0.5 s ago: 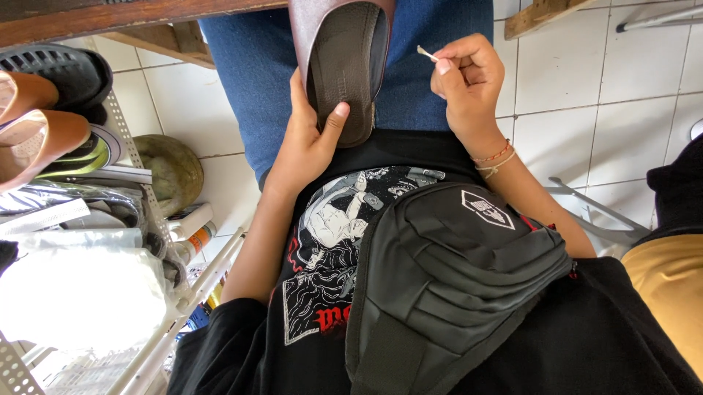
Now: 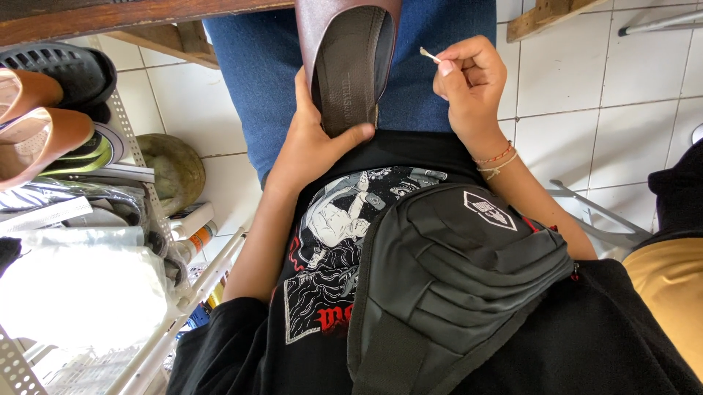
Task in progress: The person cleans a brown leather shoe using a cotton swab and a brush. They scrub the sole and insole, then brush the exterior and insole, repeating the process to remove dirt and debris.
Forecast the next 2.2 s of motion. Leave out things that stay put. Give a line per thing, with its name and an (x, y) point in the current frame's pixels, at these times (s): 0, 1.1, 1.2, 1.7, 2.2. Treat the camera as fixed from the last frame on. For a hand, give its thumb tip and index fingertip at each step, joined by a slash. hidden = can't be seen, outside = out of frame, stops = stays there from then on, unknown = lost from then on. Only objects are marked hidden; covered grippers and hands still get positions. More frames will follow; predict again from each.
reddish-brown leather slip-on shoe with dark insole: (347, 57) (349, 55) (344, 49) (347, 44) (347, 42)
left hand: (368, 123)/(316, 60) (336, 86)/(337, 71) (329, 87)/(336, 73) (339, 97)/(336, 71) (364, 125)/(336, 74)

